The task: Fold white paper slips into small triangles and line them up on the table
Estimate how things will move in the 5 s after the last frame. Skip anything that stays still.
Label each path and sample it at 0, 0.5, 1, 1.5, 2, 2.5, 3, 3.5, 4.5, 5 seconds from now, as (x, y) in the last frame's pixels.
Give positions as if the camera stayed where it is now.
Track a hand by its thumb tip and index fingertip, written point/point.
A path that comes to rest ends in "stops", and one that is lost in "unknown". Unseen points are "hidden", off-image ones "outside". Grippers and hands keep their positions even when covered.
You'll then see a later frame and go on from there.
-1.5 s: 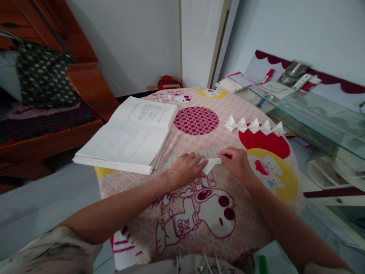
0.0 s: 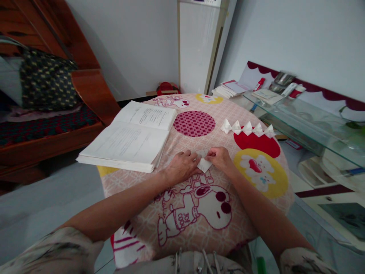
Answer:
white paper slip: (204, 165) (201, 163) (204, 165) (204, 158) (204, 155) (205, 156) (203, 157) (203, 152) (206, 154) (200, 157)
left hand: (200, 172)/(197, 162) (187, 151)/(183, 156) (196, 162)/(194, 160) (197, 154)/(196, 154) (198, 154)/(200, 156) (190, 150)/(193, 151) (198, 148)/(193, 153) (196, 142)/(189, 148) (198, 149)/(204, 150) (201, 154)/(202, 155)
right hand: (207, 158)/(207, 159) (207, 158)/(207, 159) (208, 159)/(205, 157) (211, 154)/(210, 157) (208, 155)/(206, 158) (214, 154)/(212, 156) (213, 153)/(211, 155) (223, 141)/(216, 144) (212, 147)/(211, 152) (210, 151)/(208, 154)

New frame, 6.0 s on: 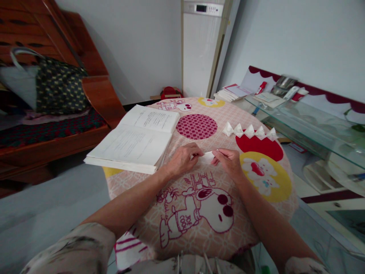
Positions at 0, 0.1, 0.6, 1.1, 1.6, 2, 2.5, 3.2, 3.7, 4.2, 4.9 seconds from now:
white paper slip: (207, 158) (207, 158) (209, 159) (207, 162) (206, 161) (207, 160) (208, 162) (206, 163) (204, 163) (211, 159) (202, 164)
left hand: (196, 157)/(203, 158) (199, 157)/(203, 158) (206, 157)/(204, 160) unknown
right hand: (213, 151)/(213, 160) (214, 150)/(212, 158) (216, 151)/(211, 154) (214, 158)/(213, 161) (212, 155)/(210, 159) (211, 154)/(211, 159) (209, 156)/(211, 163) (210, 157)/(214, 163) (212, 154)/(211, 160) (223, 150)/(224, 153) (209, 162)/(209, 163)

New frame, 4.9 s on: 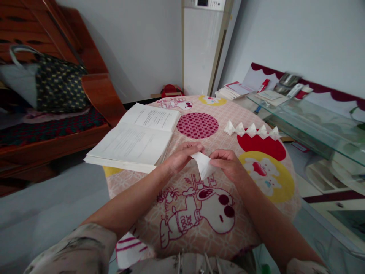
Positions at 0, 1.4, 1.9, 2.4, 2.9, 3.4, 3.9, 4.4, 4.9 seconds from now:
white paper slip: (203, 164) (209, 161) (209, 162) (209, 163) (208, 164) (208, 165) (207, 162) (207, 160) (205, 150)
left hand: (203, 147)/(203, 154) (213, 160)/(209, 158) (210, 159)/(207, 159) (209, 156)/(206, 157) (211, 157)/(207, 159) (211, 157)/(208, 162) (211, 155)/(210, 155) (210, 156)/(205, 158) (205, 158)/(202, 161)
right hand: (210, 162)/(211, 163) (216, 155)/(214, 158) (212, 156)/(214, 160) (211, 158)/(216, 162) (210, 158)/(215, 162) (211, 158)/(215, 162) (211, 155)/(210, 159) (210, 158)/(212, 160) (210, 158)/(210, 163)

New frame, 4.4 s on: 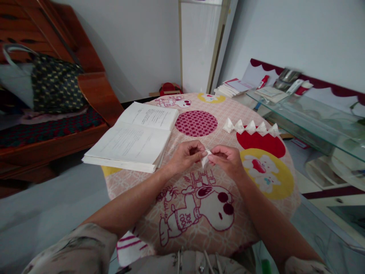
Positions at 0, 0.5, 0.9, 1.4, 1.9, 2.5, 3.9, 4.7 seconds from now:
white paper slip: (205, 158) (204, 148) (199, 151) (197, 153) (199, 160) (203, 162) (202, 155) (203, 166)
left hand: (208, 154)/(204, 156) (204, 156)/(201, 159) (201, 146)/(201, 143) (199, 146)/(197, 147) (204, 151)/(202, 155) (205, 155)/(208, 159) (202, 145)/(199, 152) (206, 155)/(203, 160)
right hand: (208, 157)/(210, 158) (209, 156)/(209, 161) (203, 161)/(201, 166) (202, 163)/(199, 166) (205, 158)/(202, 161) (207, 156)/(208, 159) (209, 153)/(208, 159) (205, 158)/(208, 162)

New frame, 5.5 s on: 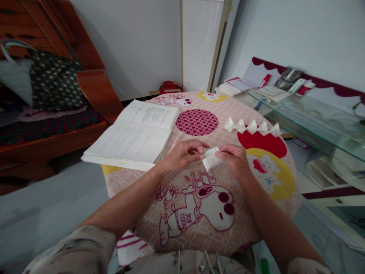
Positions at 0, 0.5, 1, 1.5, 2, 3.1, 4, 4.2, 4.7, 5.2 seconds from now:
white paper slip: (211, 158) (211, 157) (210, 157) (208, 155) (210, 154) (212, 153) (208, 167) (208, 167) (208, 166) (203, 168)
left hand: (206, 157)/(202, 157) (207, 159)/(205, 154) (206, 154)/(200, 156) (210, 156)/(206, 160) (212, 154)/(206, 161) (206, 163)/(205, 164) (204, 167)/(209, 168) (203, 168)/(210, 171) (200, 168)/(209, 172) (198, 164)/(210, 168)
right hand: (216, 153)/(216, 155) (216, 153)/(217, 155) (216, 152)/(216, 155) (214, 151)/(215, 154) (215, 149)/(216, 153) (218, 148)/(219, 152) (216, 157)/(215, 159) (213, 167)/(212, 168) (215, 165)/(215, 166) (208, 169)/(202, 172)

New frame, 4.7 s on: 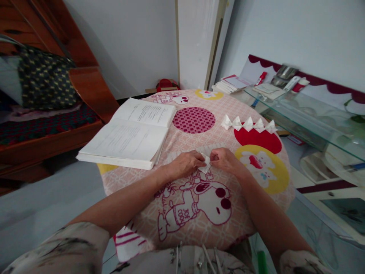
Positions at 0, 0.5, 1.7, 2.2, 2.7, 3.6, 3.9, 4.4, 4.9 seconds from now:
left hand: (197, 166)/(207, 169) (195, 162)/(207, 165) (193, 160)/(205, 164) (194, 166)/(205, 168) (198, 166)/(204, 170) (201, 158)/(202, 152) (202, 155)/(200, 155) stops
right hand: (213, 162)/(212, 163) (205, 166)/(200, 169) (213, 171)/(203, 173) (212, 158)/(203, 157) (211, 155)/(208, 156) (204, 154)/(203, 155) (206, 151)/(203, 151) (207, 153)/(204, 155) (210, 149)/(209, 153)

